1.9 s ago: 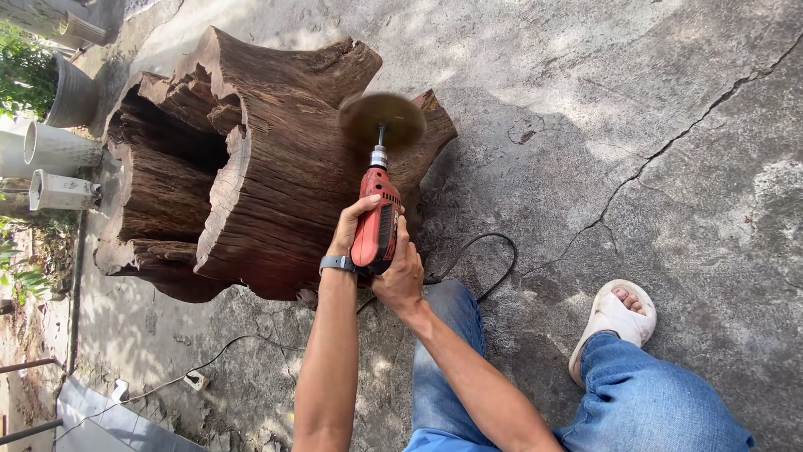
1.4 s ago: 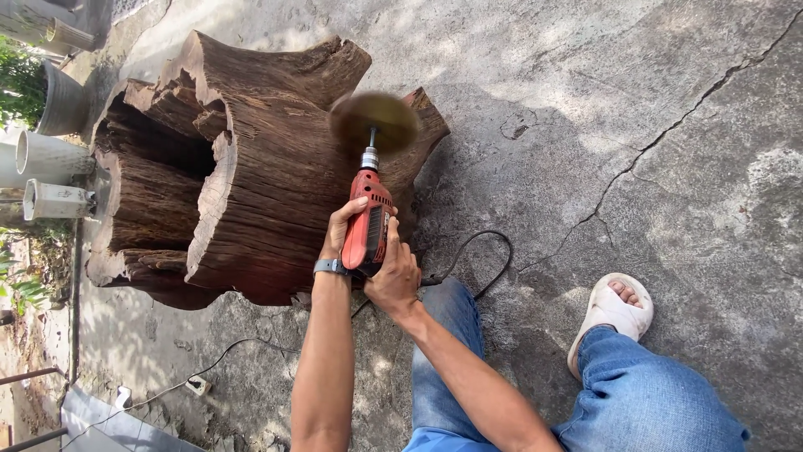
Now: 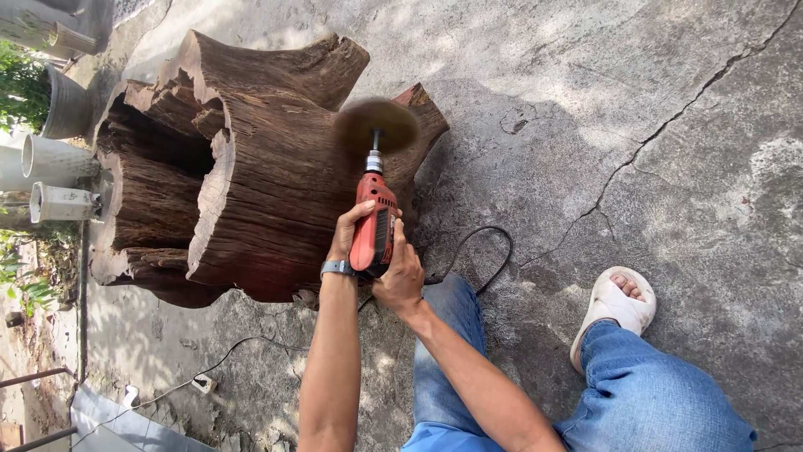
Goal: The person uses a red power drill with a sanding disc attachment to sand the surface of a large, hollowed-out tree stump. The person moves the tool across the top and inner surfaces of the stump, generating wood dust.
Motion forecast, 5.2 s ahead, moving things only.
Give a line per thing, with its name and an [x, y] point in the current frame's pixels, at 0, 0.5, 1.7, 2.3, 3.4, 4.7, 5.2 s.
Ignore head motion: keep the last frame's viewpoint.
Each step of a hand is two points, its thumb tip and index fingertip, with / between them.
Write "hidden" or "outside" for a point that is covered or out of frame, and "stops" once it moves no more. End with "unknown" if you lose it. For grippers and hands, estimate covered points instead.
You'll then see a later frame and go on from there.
red power drill with sanding disc: [374, 211] [343, 212] [356, 204] [339, 204] [308, 174] [343, 155] [332, 155]
left hand: [381, 202]/[386, 200] [349, 203]/[357, 197] [358, 197]/[368, 191] [346, 195]/[350, 187] [311, 160]/[310, 159] [354, 138]/[340, 148] [348, 135]/[328, 150]
right hand: [371, 271]/[401, 222] [355, 272]/[375, 217] [363, 268]/[381, 207] [353, 268]/[363, 200] [333, 252]/[337, 174] [363, 227]/[366, 157] [359, 229]/[354, 160]

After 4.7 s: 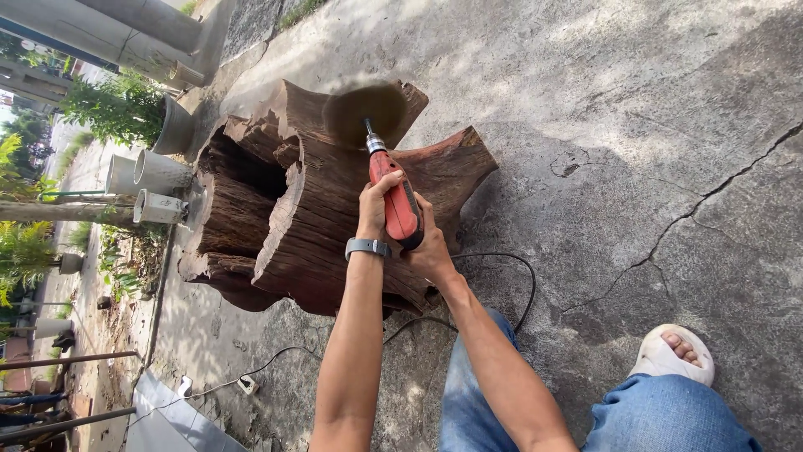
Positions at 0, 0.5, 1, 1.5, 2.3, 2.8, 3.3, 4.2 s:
red power drill with sanding disc: [391, 187] [382, 187] [393, 183] [399, 172] [393, 165] [409, 164] [402, 160] [395, 165]
left hand: [403, 173]/[390, 180] [398, 171]/[379, 182] [407, 168]/[390, 181] [412, 152]/[402, 166] [402, 145]/[390, 162] [419, 140]/[411, 157] [411, 137]/[401, 156] [406, 142]/[392, 162]
right hand: [403, 253]/[412, 191] [399, 255]/[401, 192] [412, 250]/[415, 190] [428, 232]/[421, 172] [423, 230]/[412, 162] [434, 227]/[427, 161] [426, 220]/[420, 159] [427, 228]/[415, 164]

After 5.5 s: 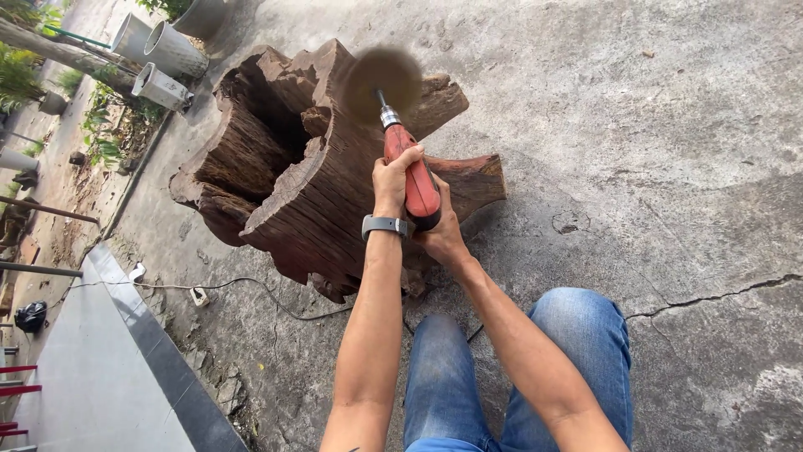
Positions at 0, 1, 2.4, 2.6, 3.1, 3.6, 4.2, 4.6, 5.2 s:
red power drill with sanding disc: [408, 164] [405, 155] [376, 140] [374, 145] [363, 144] [362, 146] [380, 147] [386, 143] [386, 149]
left hand: [429, 148]/[408, 158] [424, 138]/[405, 150] [388, 127]/[381, 132] [385, 132]/[378, 134] [373, 133]/[371, 131] [371, 136]/[369, 131] [392, 133]/[387, 134] [400, 130]/[393, 134] [397, 139]/[392, 139]
right hand: [410, 235]/[425, 171] [406, 221]/[421, 157] [384, 208]/[397, 144] [385, 211]/[397, 148] [376, 214]/[388, 149] [376, 221]/[388, 154] [388, 214]/[402, 150] [389, 208]/[405, 147] [392, 215]/[407, 153]

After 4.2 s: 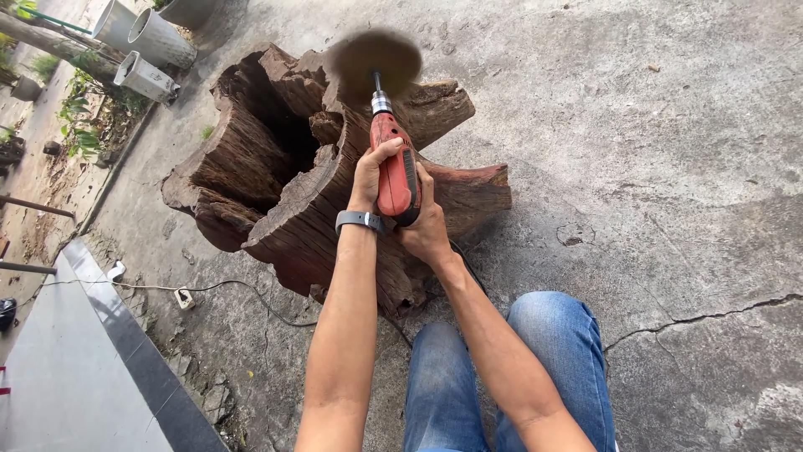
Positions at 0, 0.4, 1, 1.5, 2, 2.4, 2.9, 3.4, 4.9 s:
red power drill with sanding disc: [391, 154] [397, 150] [397, 157] [394, 168] [392, 173] stops
left hand: [404, 141]/[397, 141] [412, 137]/[403, 140] [409, 146]/[402, 146] [406, 157]/[398, 156] [407, 160]/[399, 160] [410, 163]/[400, 163] [408, 172]/[398, 170] [406, 158]/[398, 158] [404, 165]/[397, 164]
right hand: [398, 224]/[416, 159] [399, 218]/[418, 156] [402, 225]/[420, 162] [400, 238]/[418, 174] [394, 245]/[416, 178] [395, 248]/[417, 182] [393, 253]/[416, 187] [392, 242]/[414, 177] [398, 252]/[416, 185]

